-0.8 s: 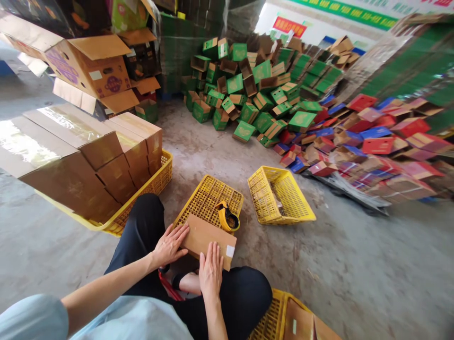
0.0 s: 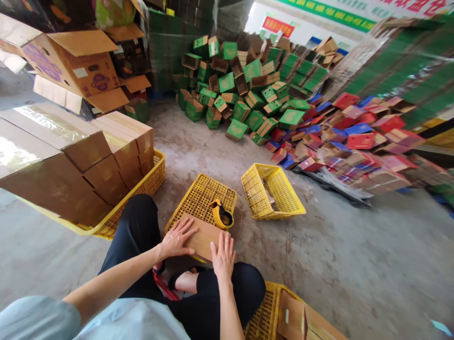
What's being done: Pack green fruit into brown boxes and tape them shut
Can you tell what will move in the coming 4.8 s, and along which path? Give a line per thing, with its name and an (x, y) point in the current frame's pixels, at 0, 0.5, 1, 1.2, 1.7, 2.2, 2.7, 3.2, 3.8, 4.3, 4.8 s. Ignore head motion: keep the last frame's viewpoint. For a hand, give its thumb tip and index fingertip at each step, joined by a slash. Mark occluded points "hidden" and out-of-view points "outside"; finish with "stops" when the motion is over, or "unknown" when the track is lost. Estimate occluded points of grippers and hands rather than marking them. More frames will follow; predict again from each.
left hand: (194, 252)/(198, 228) (192, 238)/(188, 215) (198, 247)/(199, 224) (199, 247)/(199, 224) (189, 253)/(194, 234) (188, 254)/(189, 228) (184, 253)/(185, 225) (182, 260)/(195, 244) (181, 259)/(192, 239) (188, 248)/(190, 223) (196, 254)/(195, 231)
right hand: (213, 243)/(221, 233) (216, 241)/(227, 234) (213, 230)/(220, 223) (222, 235)/(230, 230) (205, 243)/(215, 233) (204, 249)/(213, 237) (212, 251)/(225, 244) (187, 253)/(194, 242) (186, 249)/(195, 239) (199, 238)/(204, 229) (209, 247)/(219, 242)

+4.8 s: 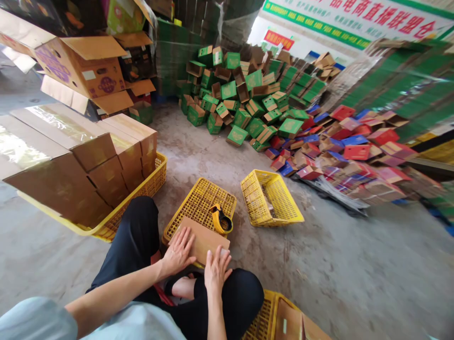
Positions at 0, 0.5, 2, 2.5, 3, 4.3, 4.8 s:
left hand: (195, 258)/(195, 235) (190, 268)/(198, 249) (191, 247)/(192, 230) (181, 255)/(191, 243) (185, 266)/(194, 251) (198, 257)/(200, 237) (189, 251)/(197, 236)
right hand: (208, 252)/(218, 247) (190, 263)/(196, 250) (210, 251)/(220, 245) (201, 262)/(208, 251) (185, 264)/(192, 251) (200, 247)/(211, 243) (189, 240)/(194, 233)

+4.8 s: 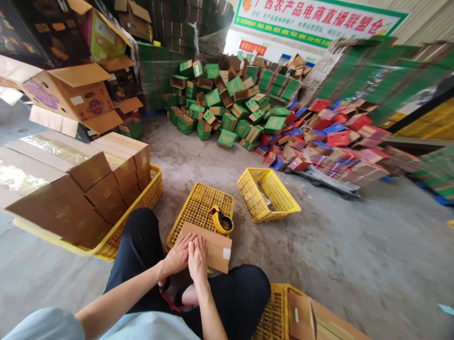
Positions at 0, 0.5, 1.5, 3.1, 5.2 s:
small brown cardboard box: (203, 249) (204, 249) (203, 250) (207, 250) (198, 234)
left hand: (193, 256)/(199, 240) (186, 251)/(190, 236) (192, 268)/(195, 249) (198, 256)/(200, 236) (204, 243)/(208, 220)
right hand: (191, 244)/(196, 237) (217, 253)/(219, 244) (195, 265)/(208, 257) (211, 258)/(217, 249) unknown

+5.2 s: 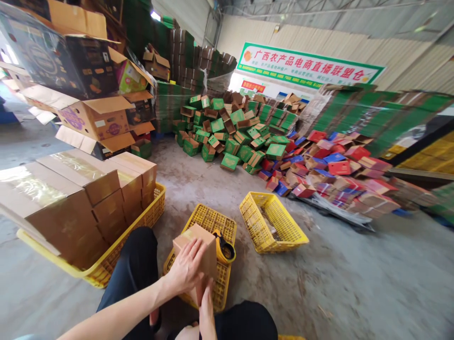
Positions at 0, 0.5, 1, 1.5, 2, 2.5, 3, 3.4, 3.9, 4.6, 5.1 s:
small brown cardboard box: (196, 260) (205, 281) (208, 282) (205, 280) (204, 279) (204, 280) (205, 279) (208, 279) (208, 274) (213, 270) (213, 269)
left hand: (201, 271)/(207, 244) outside/(223, 287) (198, 303)/(207, 282) (199, 296)/(204, 279) (200, 293)/(205, 276) (200, 296)/(205, 278) (199, 289)/(205, 274) (197, 282)/(204, 265) (201, 291)/(205, 269) (206, 290)/(211, 268) (206, 290)/(213, 265)

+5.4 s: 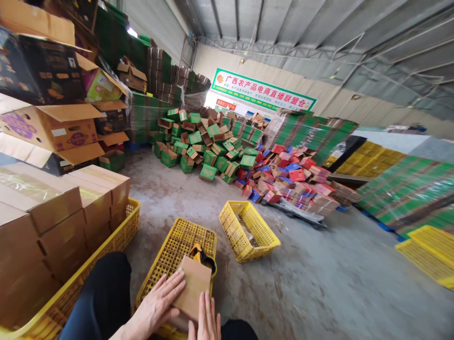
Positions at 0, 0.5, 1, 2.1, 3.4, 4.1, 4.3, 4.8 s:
left hand: (179, 308)/(186, 282) (178, 305)/(189, 287) (175, 300)/(187, 280) (180, 316)/(188, 283) (175, 309)/(183, 288) (179, 310)/(187, 286) (185, 301)/(193, 278) (189, 289)/(194, 271)
right hand: (197, 317)/(203, 294) (183, 309)/(191, 290) (177, 312)/(182, 288) (189, 318)/(200, 293) (167, 287)/(169, 269) (188, 299)/(198, 276) (190, 300)/(195, 278) (193, 295)/(204, 276)

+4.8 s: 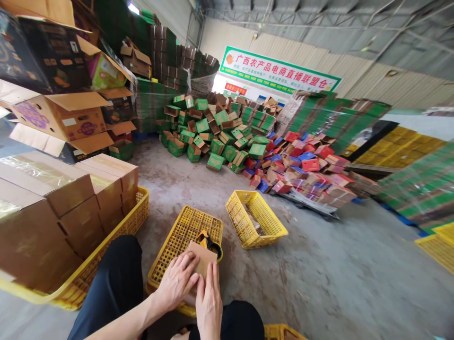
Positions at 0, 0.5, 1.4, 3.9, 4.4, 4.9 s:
small brown cardboard box: (199, 272) (201, 273) (199, 275) (190, 281) (189, 278) (188, 277)
left hand: (196, 272)/(201, 257) (198, 303)/(207, 266) (200, 303)/(208, 280) (163, 273)/(162, 259) (170, 282)/(167, 254) (171, 267)/(168, 249)
right hand: (200, 278)/(210, 262) (205, 284)/(213, 267) (201, 305)/(205, 287) (219, 290)/(216, 280) (213, 281)/(213, 275) (208, 276)/(216, 270)

